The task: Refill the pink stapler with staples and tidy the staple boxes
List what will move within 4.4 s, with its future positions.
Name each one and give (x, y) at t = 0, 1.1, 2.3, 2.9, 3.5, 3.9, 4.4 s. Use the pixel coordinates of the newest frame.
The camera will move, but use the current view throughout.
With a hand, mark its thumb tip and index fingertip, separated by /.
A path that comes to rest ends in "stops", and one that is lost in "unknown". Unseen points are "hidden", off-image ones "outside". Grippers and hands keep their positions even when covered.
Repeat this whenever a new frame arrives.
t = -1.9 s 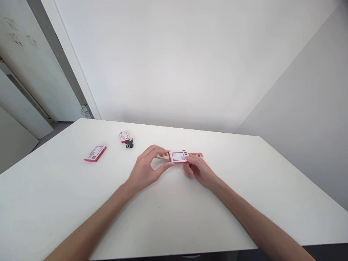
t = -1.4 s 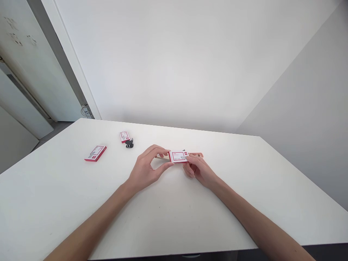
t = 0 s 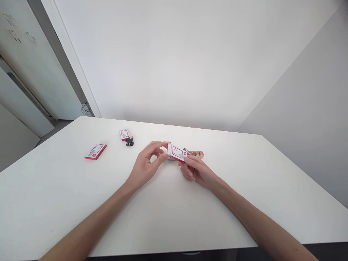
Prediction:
red and white staple box: (178, 153) (182, 152) (183, 154) (182, 155) (180, 160) (172, 154) (142, 148)
left hand: (168, 153)/(171, 145) (167, 152)/(170, 145) (173, 164)/(174, 156) (175, 160)/(174, 160) (178, 166)/(174, 161) (167, 151)/(168, 149) (140, 143)/(143, 141)
right hand: (185, 158)/(180, 167) (190, 150)/(185, 157) (193, 154)/(188, 152) (192, 151)/(186, 157) (186, 156)/(185, 168) (184, 159)/(178, 164) (181, 162)/(178, 168)

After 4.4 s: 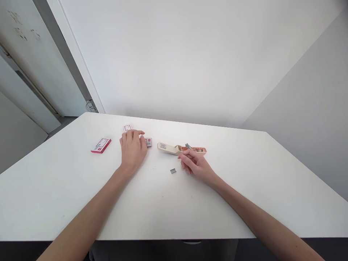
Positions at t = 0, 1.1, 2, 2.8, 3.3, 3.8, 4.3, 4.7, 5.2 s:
red and white staple box: (145, 142) hidden (121, 149) stops
strip of staples: (173, 171) (174, 171) (178, 159) (191, 144) (189, 145) (189, 145) hidden hidden hidden
left hand: (142, 138)/(145, 136) (131, 148)/(136, 135) (151, 136)/(150, 132) (161, 146)/(162, 145) (161, 146)/(162, 145) (161, 146)/(162, 145) (161, 146)/(162, 145) (167, 152)/(167, 149) (172, 160)/(172, 156)
right hand: (182, 155)/(179, 161) (174, 175)/(172, 172) (180, 158)/(177, 162) (192, 144)/(189, 141) (193, 145)/(189, 145) (193, 146)/(189, 145) (199, 141)/(193, 141) (206, 136)/(204, 137) (194, 143)/(193, 134)

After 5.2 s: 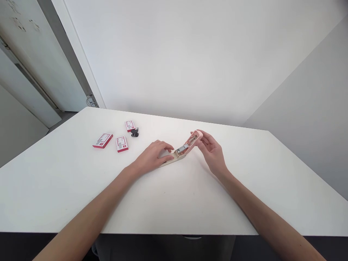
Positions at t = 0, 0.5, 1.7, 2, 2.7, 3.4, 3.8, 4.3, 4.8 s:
pink stapler: (182, 151) (176, 152) (188, 142) (188, 142) (190, 146) (187, 145) (186, 147) (183, 147) (181, 147)
red and white staple box: (122, 144) (122, 144) (122, 144) (128, 148) (144, 161) (146, 163) (148, 165) (168, 154) (171, 153)
left hand: (174, 156)/(174, 152) (178, 169)/(172, 138) (153, 143)/(147, 133) (140, 149)/(130, 134) (143, 172)/(144, 161) (145, 171)/(146, 158) (152, 173)/(150, 159) (174, 162)/(171, 150) (176, 165)/(172, 146)
right hand: (197, 140)/(196, 131) (185, 154)/(181, 147) (188, 152)/(186, 140) (191, 151)/(189, 140) (184, 160)/(189, 137) (187, 153)/(187, 136) (183, 157)/(185, 137) (180, 154)/(183, 139) (180, 151)/(182, 138)

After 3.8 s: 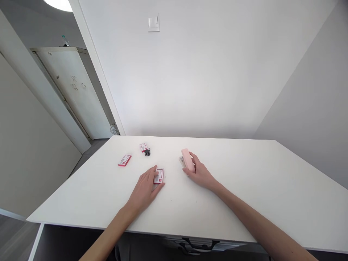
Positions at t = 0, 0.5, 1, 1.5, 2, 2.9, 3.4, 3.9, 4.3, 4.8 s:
red and white staple box: (159, 176) (174, 166) (176, 166) stops
red and white staple box: (144, 147) (144, 147) (144, 147) (144, 147) (144, 147) (144, 147) (145, 147) (143, 149) (142, 152) (142, 155)
left hand: (162, 183)/(160, 172) (180, 174)/(177, 164) (181, 176)/(178, 161) (177, 174)/(176, 158) (178, 174)/(175, 157) (156, 154)/(146, 144) (156, 158)/(147, 147) (153, 157)/(144, 148) (149, 157)/(144, 149) (147, 158)/(145, 153)
right hand: (186, 169)/(187, 153) (183, 167)/(186, 154) (183, 164)/(185, 154) (184, 163)/(185, 154) (183, 164)/(185, 154) (191, 155)/(189, 155) stops

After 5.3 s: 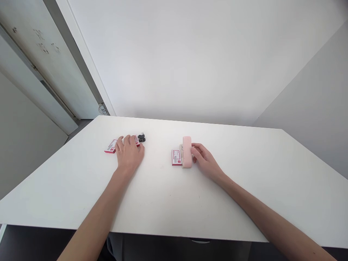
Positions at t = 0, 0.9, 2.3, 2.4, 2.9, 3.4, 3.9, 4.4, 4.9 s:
red and white staple box: (134, 141) (133, 144) (170, 156) (172, 157) (173, 158) (175, 156) stops
left hand: (140, 144)/(136, 138) (138, 144)/(134, 137) (183, 165)/(171, 151) (185, 169)/(175, 151) (181, 172)/(177, 148) (179, 167)/(172, 145) (180, 171)/(174, 147) (179, 168)/(174, 154) (181, 167)/(175, 152)
right hand: (192, 148)/(188, 147) (189, 152)/(187, 145) (186, 153)/(184, 145) stops

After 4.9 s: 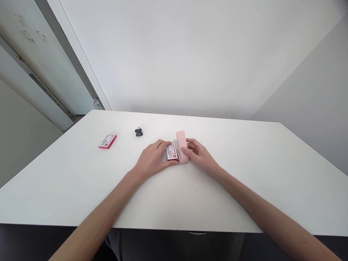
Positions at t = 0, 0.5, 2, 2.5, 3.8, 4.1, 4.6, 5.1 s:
red and white staple box: (108, 141) (108, 141) (162, 152) (174, 150) stops
black binder clips: (139, 132) (139, 132) (139, 132) (139, 132) hidden (141, 133) (170, 138) (171, 140)
left hand: (177, 162)/(172, 146) (159, 140)/(157, 132) (167, 162)/(160, 136) (178, 160)/(171, 129) (154, 137)/(151, 129) (142, 143)/(142, 131) (159, 150)/(172, 138) (159, 152)/(168, 133)

